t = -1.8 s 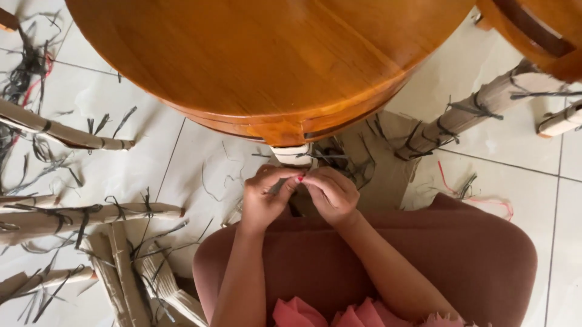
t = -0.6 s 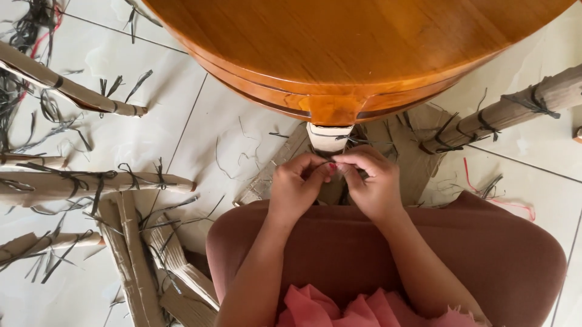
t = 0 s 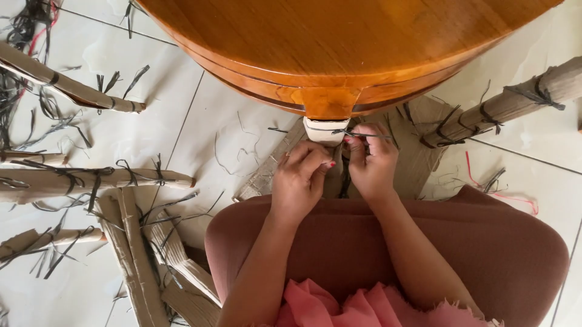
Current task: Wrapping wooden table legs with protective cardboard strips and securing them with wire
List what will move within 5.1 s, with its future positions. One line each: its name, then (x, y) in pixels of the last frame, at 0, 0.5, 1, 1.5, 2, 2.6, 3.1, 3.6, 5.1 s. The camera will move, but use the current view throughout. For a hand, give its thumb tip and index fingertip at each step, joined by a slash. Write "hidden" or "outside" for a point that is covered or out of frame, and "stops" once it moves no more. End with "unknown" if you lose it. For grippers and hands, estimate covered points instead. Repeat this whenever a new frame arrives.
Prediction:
black plastic tie string: (338, 150) (345, 147) (346, 146) (344, 145) (340, 144) (336, 147) (336, 147) (323, 149) (324, 148)
left hand: (332, 160)/(328, 165) (338, 151)/(346, 149) (333, 151)/(343, 152) (330, 151)/(343, 152) (328, 151)/(340, 154) (330, 147)/(331, 144) (323, 160)/(322, 144) (321, 162)/(312, 150) (348, 198)/(335, 179)
right hand: (350, 131)/(353, 136) (349, 144)/(351, 148) (354, 145)/(350, 150) (350, 143)/(348, 139) (344, 147)/(344, 145) (341, 150)/(342, 149) (346, 151)/(341, 149) (338, 147)/(336, 150) (394, 148)/(398, 146)

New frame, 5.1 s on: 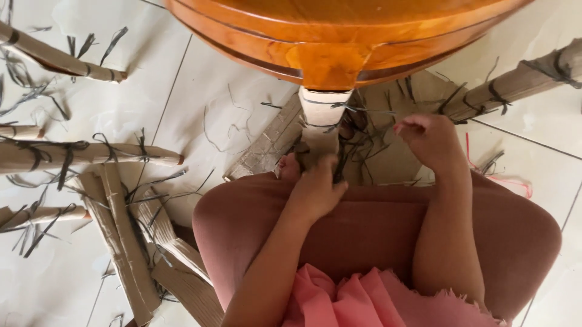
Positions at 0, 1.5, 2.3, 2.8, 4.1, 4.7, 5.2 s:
black plastic tie string: hidden (364, 132) (349, 108) (290, 104) (338, 138) (342, 136) (343, 137)
left hand: (345, 180)/(331, 161) (354, 197)/(344, 192) (296, 126)/(269, 83) (270, 97)/(280, 85) (326, 155)/(329, 155) (327, 144)/(339, 142) (327, 140)/(336, 139)
right hand: (396, 129)/(400, 126) (368, 132)/(367, 134) (354, 100)/(346, 106) (351, 100)/(350, 105) (351, 129)/(347, 124) (341, 140)/(338, 137) (343, 145)/(348, 136)

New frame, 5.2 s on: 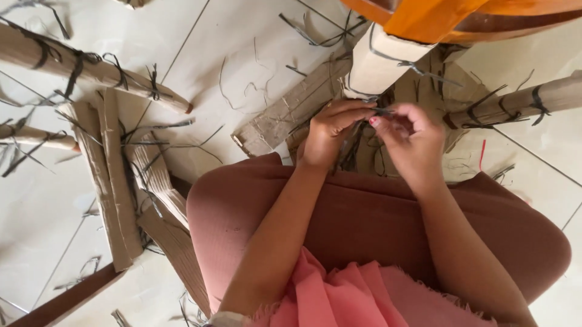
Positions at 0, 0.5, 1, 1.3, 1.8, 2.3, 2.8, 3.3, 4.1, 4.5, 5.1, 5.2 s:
black plastic tie string: (380, 112) (375, 118) (357, 122) (356, 120) (350, 118) (345, 116) (348, 117) (350, 118) (366, 110) (366, 103) (373, 105) (373, 106)
left hand: (362, 111)/(373, 112) (361, 115)/(369, 117) (361, 123)/(362, 124) (356, 124)/(355, 122) (345, 115)/(352, 110) (342, 103)/(352, 105) (339, 101)/(350, 105) (338, 102)/(348, 108) (344, 103)/(355, 117) (334, 100)/(344, 118) (368, 112)/(366, 109) (372, 114)/(367, 110)
right hand: (377, 121)/(384, 112) (391, 119)/(397, 120) (358, 118)/(363, 111) (359, 118)/(367, 109) (362, 122)/(364, 113) (350, 135)/(359, 114) (348, 131)/(359, 111) (356, 125)/(360, 121) (387, 107)/(388, 120) (386, 91)/(387, 103) (379, 101)/(382, 103) (379, 106)/(380, 106)

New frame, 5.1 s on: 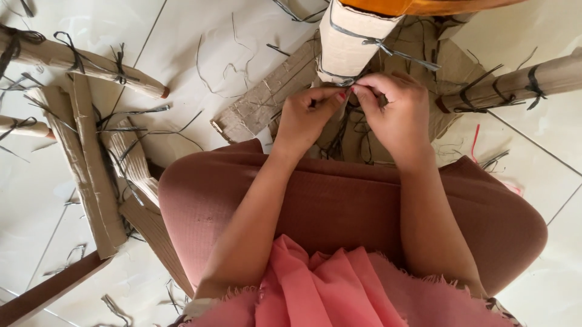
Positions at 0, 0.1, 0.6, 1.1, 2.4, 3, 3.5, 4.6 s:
black plastic tie string: (349, 87) (349, 88) (352, 102) (351, 99) (347, 91) (348, 87) (347, 89) (342, 86)
left hand: (345, 95)/(344, 91) (348, 97)/(345, 93) (348, 94)/(345, 88) (349, 92)/(349, 87) (345, 96)/(343, 89) (334, 105)/(344, 92) (348, 98)/(343, 88) (322, 98)/(324, 112)
right hand: (355, 83)/(358, 85) (355, 88)/(356, 89) (364, 106)/(361, 105) (352, 111)/(347, 108) (352, 88)/(351, 88) (355, 94)/(351, 90) (356, 95)/(350, 92) (367, 82)/(384, 94)

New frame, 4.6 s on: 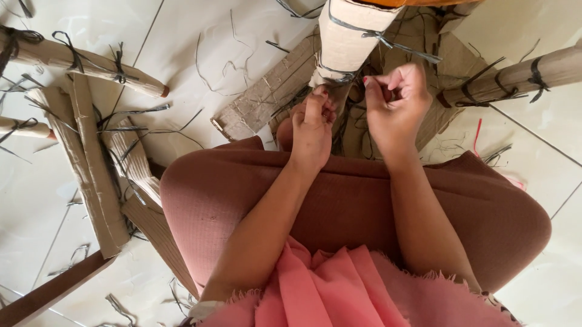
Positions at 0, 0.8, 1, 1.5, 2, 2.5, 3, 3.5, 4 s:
black plastic tie string: hidden (342, 130) (341, 132) (380, 135) (379, 133) (353, 117) (433, 68) (366, 60) (354, 75)
left hand: (324, 94)/(326, 108) (346, 175)/(341, 170) (344, 178)/(338, 171) (342, 160)/(339, 149) (374, 155)/(380, 149) (326, 101)/(339, 116) (312, 102)/(311, 79) (303, 76)/(313, 49) (310, 76)/(313, 69)
right hand: (370, 76)/(387, 88) (368, 112)/(364, 111) (356, 128)/(357, 129) (379, 118)/(379, 114) (390, 110)/(385, 109) (375, 118)/(369, 124) (436, 87)/(423, 85) (367, 45)/(357, 33) (361, 70)/(361, 65)

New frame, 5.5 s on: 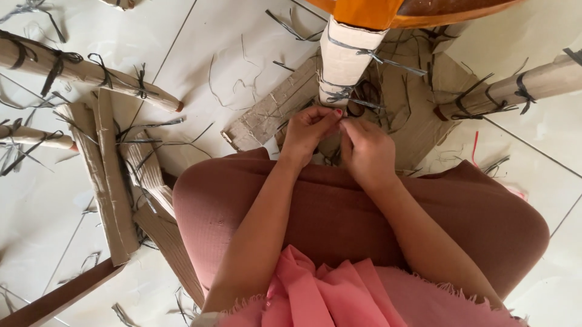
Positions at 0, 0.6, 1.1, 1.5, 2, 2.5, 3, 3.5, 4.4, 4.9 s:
left hand: (341, 110)/(341, 112) (339, 118)/(336, 113) (338, 130)/(337, 125) (334, 130)/(338, 130) (307, 113)/(317, 115) (331, 122)/(332, 126) (342, 107)/(345, 108) (350, 109)/(347, 107) (346, 111)/(344, 106) (344, 113)/(342, 107)
right hand: (344, 126)/(341, 126) (340, 118)/(341, 117) (337, 122)/(339, 119) (342, 122)/(336, 121) (356, 119)/(355, 124) (358, 90)/(359, 97) (365, 100)/(365, 105) (362, 131)/(357, 130) (351, 109)/(349, 107) (350, 108)/(348, 103)

